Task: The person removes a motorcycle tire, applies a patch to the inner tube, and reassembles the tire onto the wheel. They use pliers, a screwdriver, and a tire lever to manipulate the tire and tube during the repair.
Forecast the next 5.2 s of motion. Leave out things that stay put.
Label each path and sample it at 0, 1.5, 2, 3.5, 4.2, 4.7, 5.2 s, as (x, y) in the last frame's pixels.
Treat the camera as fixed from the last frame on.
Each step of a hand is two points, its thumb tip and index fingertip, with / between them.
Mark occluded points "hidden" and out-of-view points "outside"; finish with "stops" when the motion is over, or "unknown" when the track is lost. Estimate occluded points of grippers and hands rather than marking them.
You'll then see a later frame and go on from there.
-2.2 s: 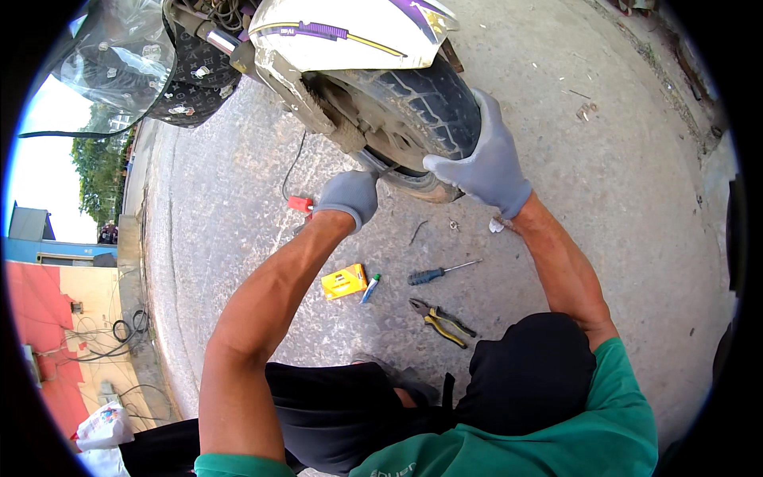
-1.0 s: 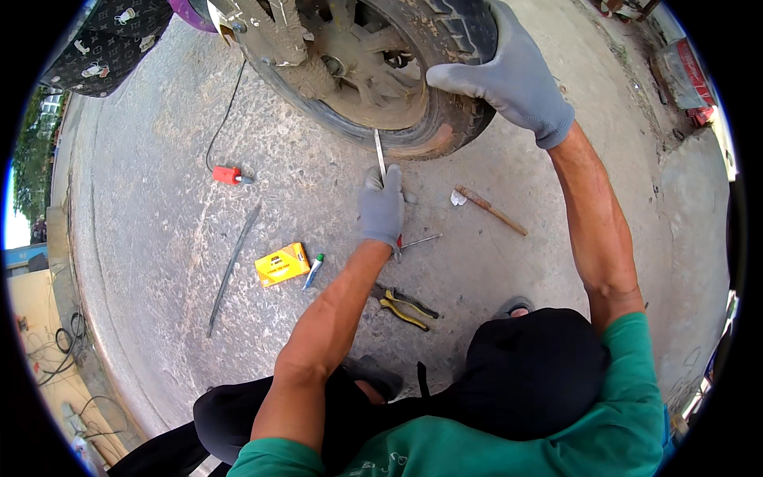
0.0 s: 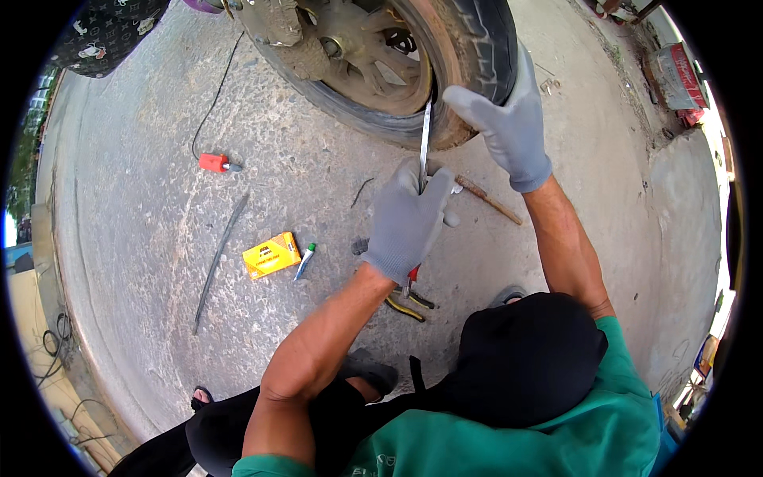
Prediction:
metal tire lever with red collar: (423, 167) (424, 141) (418, 144) (293, 146) (302, 148) (308, 149) (328, 176)
scooter wheel with black tire: (379, 54) (377, 36) (382, 39) (387, 43) (414, 47) (386, 44) (376, 52)
left hand: (442, 169)/(441, 175) (438, 152)/(441, 161) (430, 159)/(434, 172) (249, 196)/(280, 145) (348, 76)/(340, 70) (284, 182)/(297, 148) (326, 208)/(317, 175)
right hand: (434, 97)/(480, 30) (440, 73)/(482, 1) (445, 76)/(471, 8) (428, 94)/(470, 17) (422, 98)/(467, 21) (423, 95)/(466, 19) (424, 100)/(461, 20)

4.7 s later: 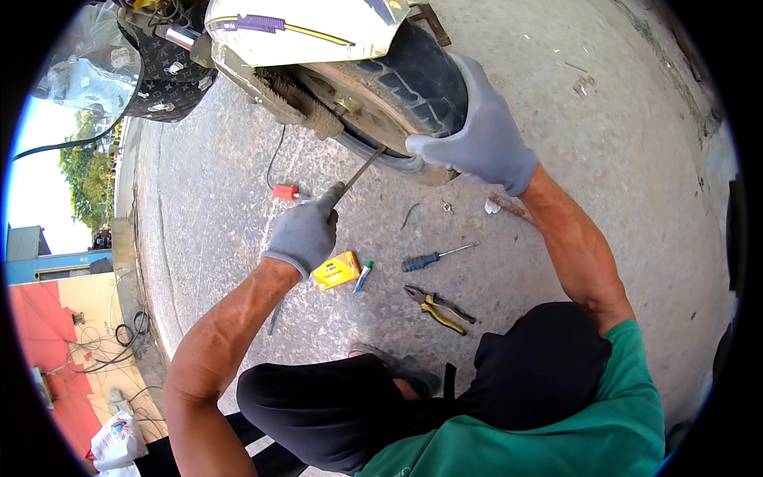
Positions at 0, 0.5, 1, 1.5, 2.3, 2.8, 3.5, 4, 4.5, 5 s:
metal tire lever with red collar: (347, 187) (370, 206) (375, 205) (399, 207) (408, 207) (399, 187) (407, 179) (390, 179) (391, 196) (383, 216)
scooter wheel with black tire: (370, 105) (367, 112) (360, 112) (364, 104) (370, 109) (372, 107) (376, 104) (379, 123) stops
left hand: (329, 215)/(339, 186) (371, 233)/(362, 205) (377, 232)/(368, 213) (410, 224)/(399, 212) (425, 217)/(417, 212) (424, 179)/(407, 179) (432, 170)/(407, 162) (413, 181)/(396, 164) (410, 191)/(398, 173) (413, 180)/(415, 141)
right hand: (410, 142)/(437, 56) (415, 145)/(431, 60) (409, 147)/(426, 60) (426, 133)/(441, 48) (419, 147)/(436, 54) (421, 146)/(441, 56) (425, 148)/(439, 56) (412, 164)/(440, 65) (405, 166)/(437, 72) (409, 164)/(436, 70)

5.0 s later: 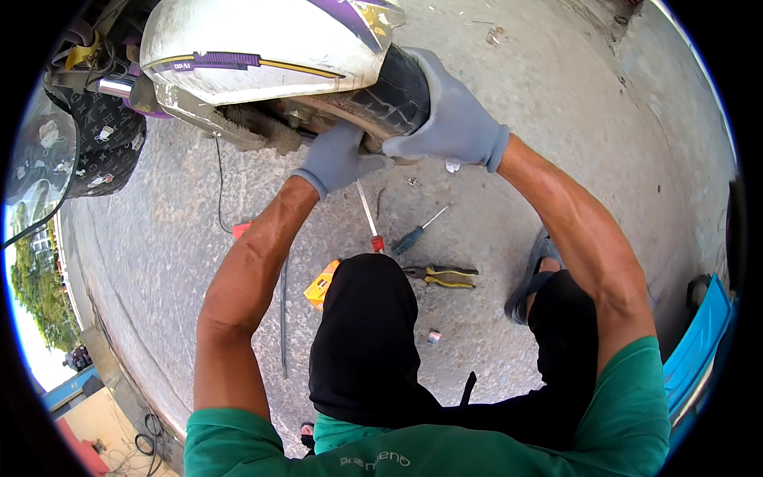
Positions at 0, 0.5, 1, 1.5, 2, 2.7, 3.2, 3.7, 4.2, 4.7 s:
metal tire lever with red collar: (367, 209) (367, 209) (367, 209) (367, 209) (363, 198) (414, 199) (393, 208) (394, 267) (301, 198) (317, 157)
scooter wheel with black tire: (346, 114) (356, 107) (362, 122) (356, 114) (348, 108) (324, 116) (333, 111) (347, 122) (335, 123) (334, 124)
left hand: (382, 165)/(370, 129) (390, 157)/(365, 143) (384, 159)/(369, 137) (379, 157)/(367, 135) (386, 212)/(376, 221) (438, 231)/(437, 240) (410, 226)/(424, 238) (401, 294)/(415, 306) (288, 223)/(295, 191) (298, 171)/(305, 163)
right hand: (390, 144)/(391, 52) (391, 138)/(391, 50) (393, 161)/(405, 60) (391, 160)/(417, 103) (397, 156)/(421, 102) (361, 117)/(388, 33) (368, 104)/(386, 30) (358, 110)/(380, 38) (357, 106)/(379, 32) (354, 107)/(373, 37)

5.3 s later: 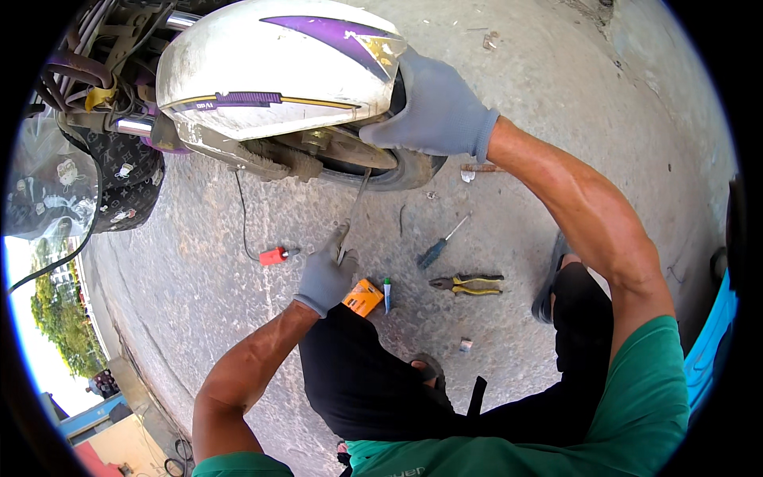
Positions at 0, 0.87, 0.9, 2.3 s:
metal tire lever with red collar: (353, 215) (395, 217) (394, 214) (423, 222)
left hand: (350, 253)/(343, 222) (417, 232)/(414, 231) (417, 231)/(414, 230) (453, 252)/(455, 251)

